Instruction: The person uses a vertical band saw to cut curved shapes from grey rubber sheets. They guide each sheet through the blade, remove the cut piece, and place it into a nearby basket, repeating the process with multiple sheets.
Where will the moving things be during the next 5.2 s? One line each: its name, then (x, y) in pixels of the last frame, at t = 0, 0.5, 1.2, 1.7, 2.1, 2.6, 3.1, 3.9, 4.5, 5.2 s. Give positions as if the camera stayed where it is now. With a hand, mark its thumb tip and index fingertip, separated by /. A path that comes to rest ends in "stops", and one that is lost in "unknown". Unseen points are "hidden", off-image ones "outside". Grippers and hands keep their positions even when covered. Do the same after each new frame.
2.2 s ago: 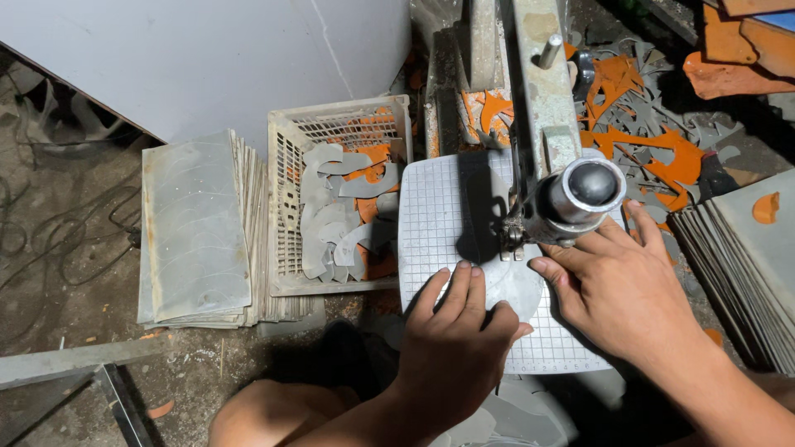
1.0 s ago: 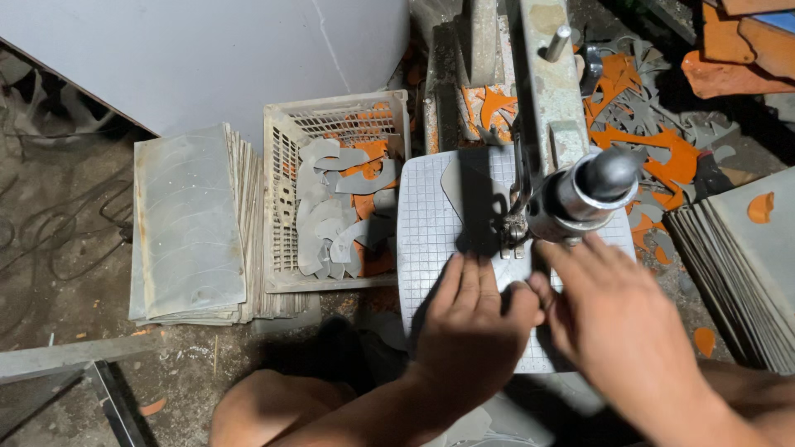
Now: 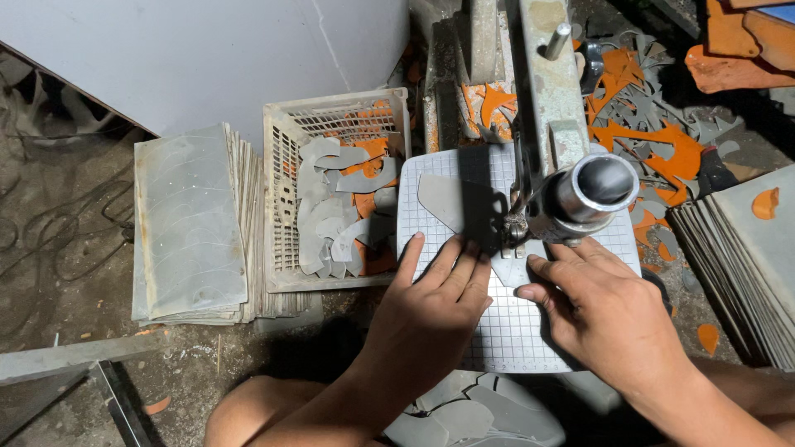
grey curved rubber sheet: (478, 223) (474, 217) (466, 211) (459, 207) (455, 205) (447, 199) (387, 174) hidden hidden hidden
left hand: (490, 304)/(484, 258) (474, 286)/(480, 254) (475, 279)/(480, 251) (476, 271)/(479, 244) (481, 264)/(480, 246) (483, 262)/(479, 234) (479, 267)/(482, 239) (483, 134)/(491, 107) (415, 199)/(415, 164) (483, 310)/(485, 281)
right hand: (530, 292)/(537, 263) (531, 280)/(541, 257) (536, 267)/(554, 253) (541, 255)/(541, 238) (547, 251)/(539, 235) (561, 238)/(559, 220) (544, 226)/(533, 188) (667, 238)/(678, 216) (576, 383)/(584, 336) (683, 304)/(656, 288)

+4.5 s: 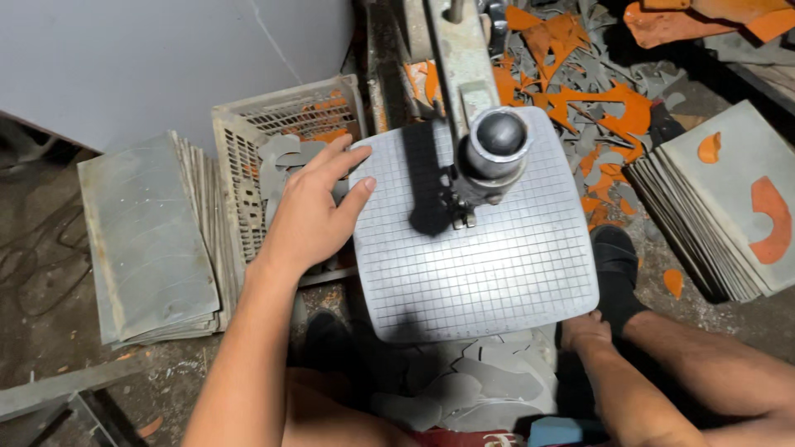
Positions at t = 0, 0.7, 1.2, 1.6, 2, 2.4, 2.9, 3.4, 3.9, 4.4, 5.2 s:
grey curved rubber sheet: hidden (666, 273) (488, 257) (485, 249) (487, 248) (484, 246) (479, 242) (477, 239) (473, 236) (475, 235) (483, 244)
left hand: (370, 183)/(366, 148) (439, 279)/(438, 252) (465, 316)/(450, 283) (468, 301)/(454, 269) (470, 297)/(456, 268) (464, 289)/(453, 264) (439, 273)/(437, 256) (433, 257)/(418, 238) (421, 241)/(403, 218) (411, 213)/(395, 193) (471, 284)/(434, 235)
right hand: (553, 341)/(558, 296) (632, 250)/(608, 239) (537, 285)/(514, 227) (530, 261)/(505, 205) (534, 257)/(512, 204) (531, 258)/(520, 209) (522, 263)/(523, 217) (508, 267)/(520, 220) (495, 269)/(516, 232) (478, 264)/(517, 232) (537, 293)/(524, 261)

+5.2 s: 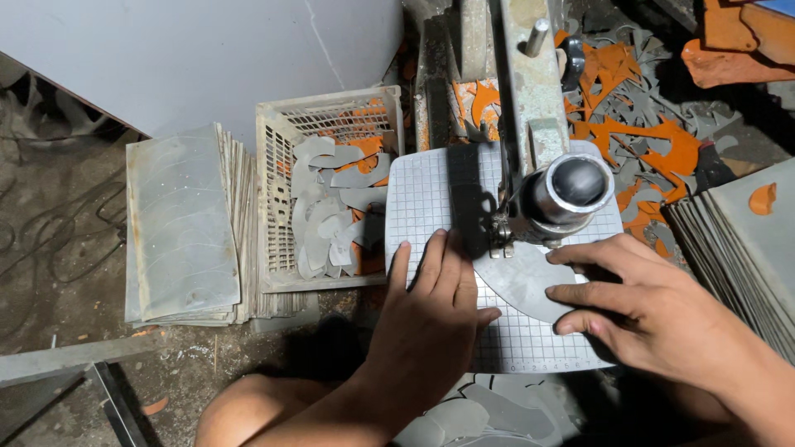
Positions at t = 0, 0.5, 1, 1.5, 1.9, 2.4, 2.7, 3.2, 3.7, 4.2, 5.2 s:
grey curved rubber sheet: (515, 276) (515, 276) (509, 273) (501, 272) (494, 274) (503, 279) (506, 274) (503, 270) (502, 264) (501, 254) (488, 236)
left hand: (499, 316)/(466, 260) (496, 301)/(466, 262) (485, 278)/(459, 259) (468, 257)/(474, 205) (464, 250)/(480, 194) (506, 314)/(470, 277) (519, 305)/(480, 269) (508, 292)/(476, 256) (491, 278)/(476, 255) (480, 266)/(481, 251) (475, 242)/(485, 218)
right hand: (568, 335)/(556, 298) (554, 332)/(544, 298) (525, 330)/(531, 295) (490, 323)/(507, 290) (480, 312)/(501, 283) (539, 300)/(545, 249) (535, 294)/(529, 235) (526, 286)/(532, 240) (519, 278)/(534, 238) (525, 270)/(533, 236) (525, 260)/(535, 232)

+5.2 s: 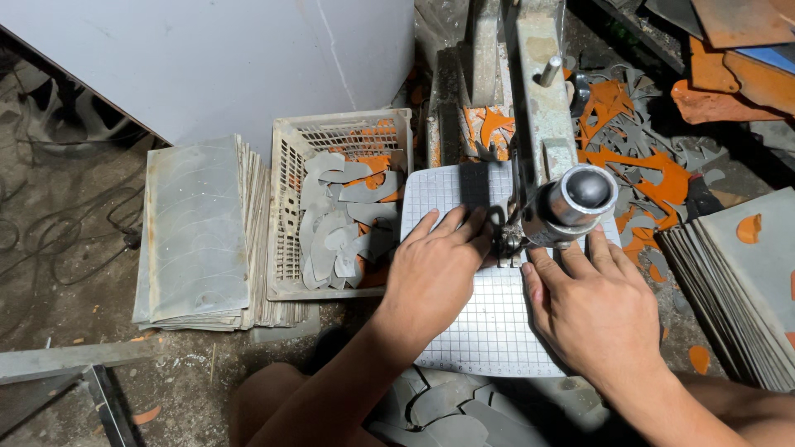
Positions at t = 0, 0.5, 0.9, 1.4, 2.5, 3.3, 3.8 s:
grey curved rubber sheet: (497, 246) (497, 245) (442, 179) (354, 258) stops
grey curved rubber sheet: hidden hidden hidden hidden (679, 265) (495, 294) (489, 286)
left hand: (481, 254)/(490, 233) (475, 251)/(489, 229) (453, 216)/(453, 194) (347, 259)/(318, 259) (485, 314)/(477, 294) (442, 298)/(472, 282) (443, 288)/(469, 272)
right hand: (528, 272)/(538, 247) (527, 270)/(539, 246) (536, 262)/(543, 244) (627, 315)/(626, 306) (666, 306)/(657, 270) (542, 351)/(540, 312) (527, 341)/(528, 309)

